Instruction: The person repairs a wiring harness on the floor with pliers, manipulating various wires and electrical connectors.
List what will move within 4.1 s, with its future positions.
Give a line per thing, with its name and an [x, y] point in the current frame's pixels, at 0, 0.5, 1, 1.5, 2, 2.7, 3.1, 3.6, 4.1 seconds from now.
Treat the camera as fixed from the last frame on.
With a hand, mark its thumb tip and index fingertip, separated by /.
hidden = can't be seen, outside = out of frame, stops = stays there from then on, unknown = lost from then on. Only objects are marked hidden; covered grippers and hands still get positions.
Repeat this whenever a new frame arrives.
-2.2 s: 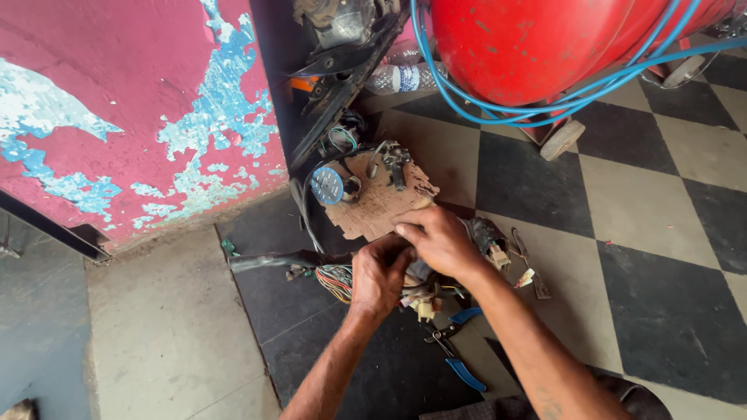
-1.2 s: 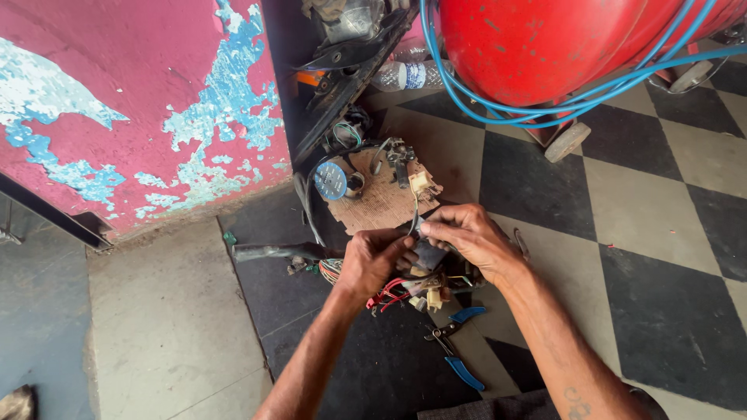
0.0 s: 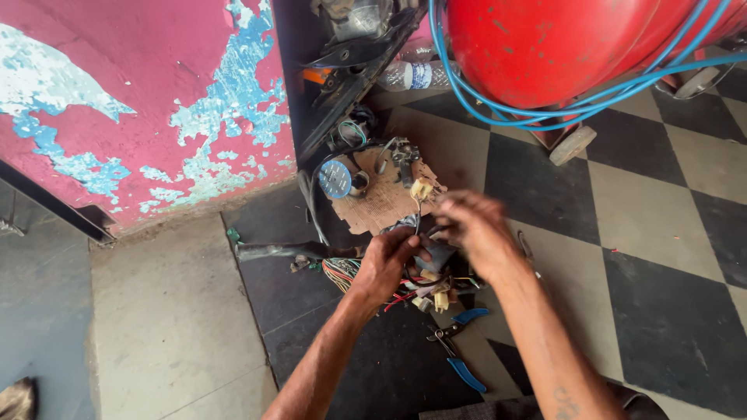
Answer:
left hand: [418, 237]/[429, 245] [417, 244]/[427, 251] [413, 239]/[419, 248] [401, 248]/[409, 250] [417, 232]/[425, 248] [414, 242]/[427, 257] [415, 238]/[421, 248] [413, 238]/[415, 235] [419, 234]/[413, 227]
right hand: [445, 202]/[441, 193] [429, 229]/[421, 223] [424, 230]/[425, 234] [391, 221]/[399, 221] [441, 203]/[436, 195] [431, 228]/[415, 229] [432, 233]/[429, 232] [437, 237]/[435, 243] [438, 235]/[435, 238]

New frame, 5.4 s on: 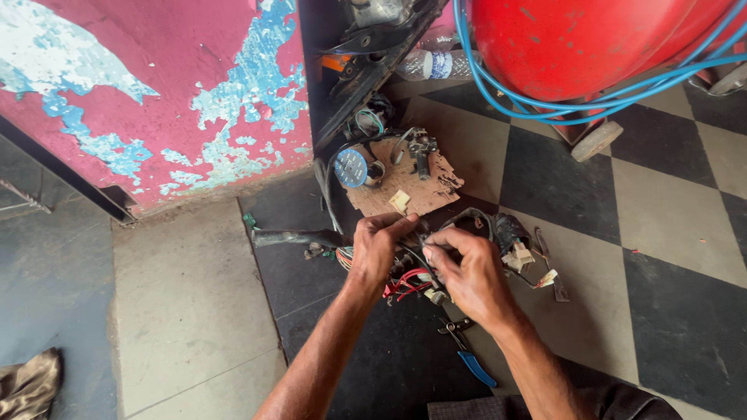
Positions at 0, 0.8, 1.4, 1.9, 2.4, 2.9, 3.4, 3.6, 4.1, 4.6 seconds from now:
left hand: [412, 218]/[418, 225] [412, 216]/[420, 228] [418, 236]/[425, 220] [413, 244]/[424, 238] [412, 228]/[422, 210] [419, 226]/[414, 212] [414, 221]/[427, 204] [429, 215]/[425, 206] [388, 187]/[391, 203] [434, 221]/[430, 215]
right hand: [425, 250]/[423, 245] [425, 274]/[421, 262] [425, 283]/[425, 259] [423, 252]/[418, 245] [437, 232]/[433, 225] [441, 231]/[430, 231] [445, 222]/[437, 216] [442, 219]/[439, 215] [413, 285]/[412, 278] [487, 205]/[480, 203]

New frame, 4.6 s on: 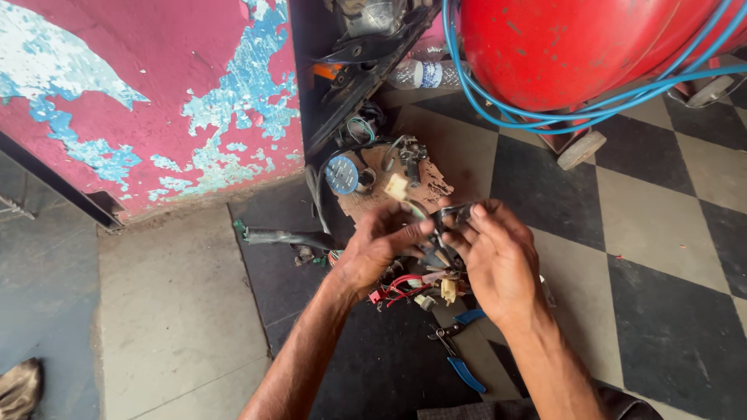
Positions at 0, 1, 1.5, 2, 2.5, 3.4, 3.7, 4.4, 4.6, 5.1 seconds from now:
wiring harness with connectors: [416, 266] [421, 263] [425, 263] [423, 265] [430, 257] [425, 271] [432, 268] [415, 270] stops
strip of black electrical tape: [452, 215] [560, 257] [444, 347] stops
left hand: [429, 227]/[425, 221] [403, 216]/[402, 218] [421, 227]/[418, 223] [427, 230]/[415, 219] [447, 279]/[454, 282] [373, 271]/[379, 272] [441, 266]/[431, 235] [450, 278]/[448, 281] [452, 274]/[453, 275] [449, 274]/[444, 275]
right hand: [481, 211]/[474, 209] [570, 247]/[584, 239] [511, 222]/[517, 204] [423, 222]/[422, 225] [498, 171]/[495, 171] [494, 205]/[486, 203] [487, 203]/[475, 196] [463, 212]/[455, 225] [466, 204]/[462, 220] [471, 207]/[470, 210]

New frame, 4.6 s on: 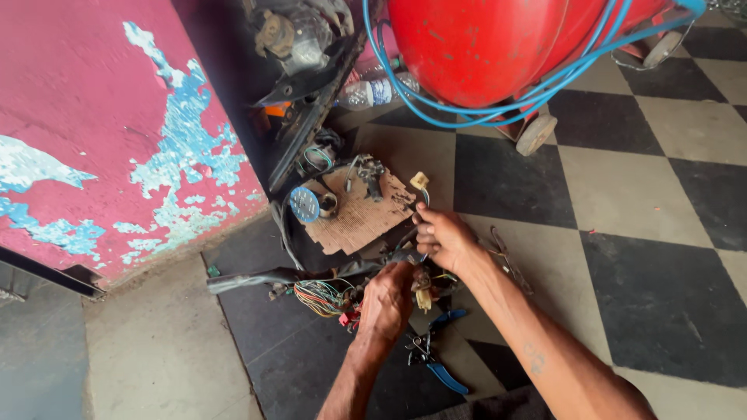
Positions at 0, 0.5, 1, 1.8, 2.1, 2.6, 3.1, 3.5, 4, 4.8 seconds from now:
wiring harness with connectors: [376, 278] [382, 275] [395, 274] [387, 280] [391, 274] [399, 276] [397, 276] [398, 278] [396, 278] [388, 271]
left hand: [409, 275]/[411, 275] [407, 275]/[404, 277] [391, 265]/[391, 256] [383, 261]/[379, 263] [376, 254]/[373, 255] [397, 250]/[394, 245] [401, 242]/[396, 236] [399, 255]/[403, 255] [399, 241]/[392, 241] [392, 215]/[395, 221]
right hand: [419, 204]/[417, 220] [428, 206]/[426, 209] [429, 227]/[424, 236] [393, 259]/[395, 248] [423, 250]/[421, 248] [414, 250]/[410, 245] [414, 250]/[411, 242] [413, 238]/[416, 229] [403, 241]/[399, 233] [401, 230]/[399, 227]

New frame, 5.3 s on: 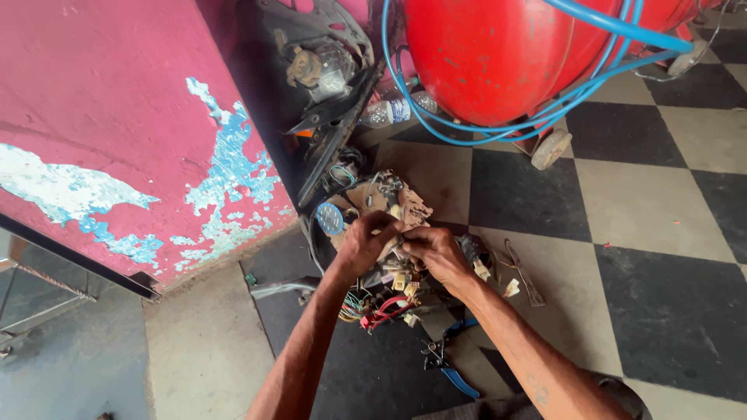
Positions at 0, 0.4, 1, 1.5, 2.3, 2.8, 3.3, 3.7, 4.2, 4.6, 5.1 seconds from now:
left hand: [399, 227]/[394, 223] [395, 244]/[394, 239] [389, 229]/[386, 242] [392, 231]/[390, 237] [392, 244]/[387, 246] [390, 245]/[386, 247] [397, 246]/[391, 246] [390, 242]/[388, 240] [395, 247]/[390, 259] [392, 244]/[392, 251] [393, 245]/[388, 250]
right hand: [401, 248]/[397, 242] [403, 244]/[406, 235] [408, 246]/[395, 237] [403, 239]/[397, 237] [406, 228]/[406, 231] [398, 254]/[395, 250] [402, 246]/[399, 244] [405, 264]/[397, 258] [400, 258]/[403, 241] [396, 258]/[405, 252] [405, 259]/[405, 267]

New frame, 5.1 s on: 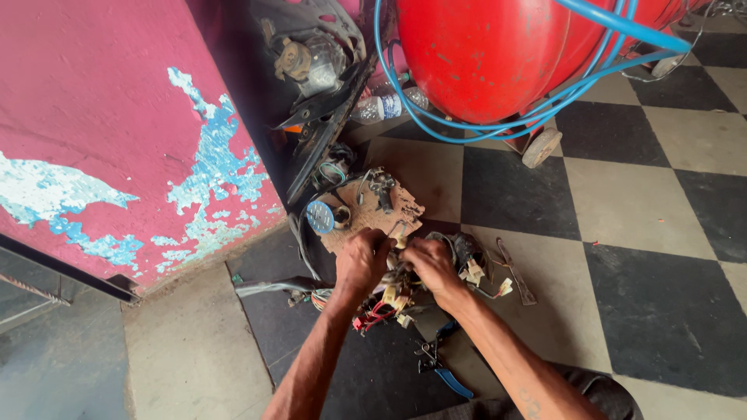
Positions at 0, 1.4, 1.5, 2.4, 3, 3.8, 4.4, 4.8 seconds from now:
wiring harness with connectors: [392, 282] [386, 271] [386, 271] [386, 291] [383, 279] [374, 285] [396, 279] [391, 280]
strip of black electrical tape: hidden [421, 238] [423, 240] [408, 252] [395, 262] [414, 282] hidden hidden
left hand: [393, 240]/[387, 245] [358, 235]/[354, 236] [357, 236]/[354, 242] [378, 244]/[398, 246] [348, 226]/[360, 229] [337, 235]/[350, 243] [390, 271]/[375, 279] [376, 258]/[372, 261]
right hand: [405, 255]/[404, 263] [452, 230]/[451, 232] [456, 232]/[456, 235] [381, 265]/[393, 261] [413, 277]/[412, 290] [415, 291]/[405, 285] [369, 326]/[377, 298] [422, 329]/[421, 310]

